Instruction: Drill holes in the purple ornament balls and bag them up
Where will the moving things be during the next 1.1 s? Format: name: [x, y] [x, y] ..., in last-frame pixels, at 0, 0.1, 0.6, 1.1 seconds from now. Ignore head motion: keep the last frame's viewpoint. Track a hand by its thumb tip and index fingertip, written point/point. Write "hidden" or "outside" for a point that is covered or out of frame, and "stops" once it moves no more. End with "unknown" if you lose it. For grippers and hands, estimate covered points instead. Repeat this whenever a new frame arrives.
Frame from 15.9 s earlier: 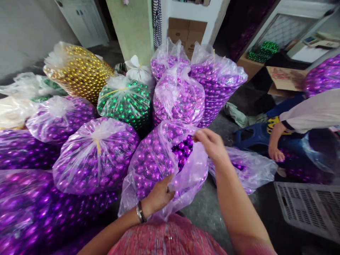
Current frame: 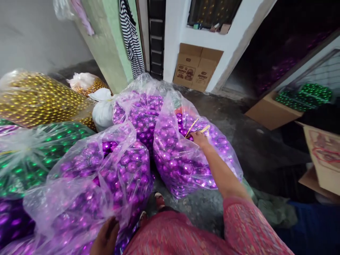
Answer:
yellow tie strip: [195, 128] [194, 127] [193, 129] [164, 148]
left hand: [118, 225]/[115, 219] [118, 224]/[116, 218] [118, 219]/[116, 215] [99, 215]/[98, 205]
right hand: [187, 139]/[191, 135] [184, 138]/[188, 134] [201, 127]/[199, 128] [128, 162]/[134, 161]

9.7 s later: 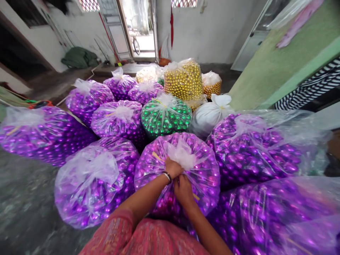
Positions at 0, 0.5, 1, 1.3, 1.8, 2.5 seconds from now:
yellow tie strip: [177, 177] [176, 173] [174, 168] [173, 164] [178, 181] [175, 177]
right hand: [172, 176]/[176, 176] [175, 169]/[179, 171] unknown

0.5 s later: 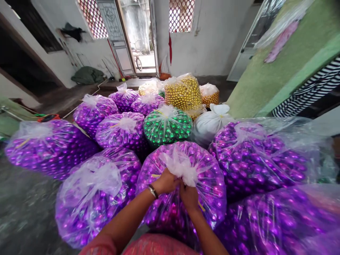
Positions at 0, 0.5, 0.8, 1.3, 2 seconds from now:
yellow tie strip: [180, 184] [177, 178] [176, 175] [182, 192] [179, 188]
left hand: [179, 180]/[186, 173] [181, 178]/[180, 180] [168, 176]/[172, 177] [182, 189]/[181, 192] [185, 188]/[180, 188]

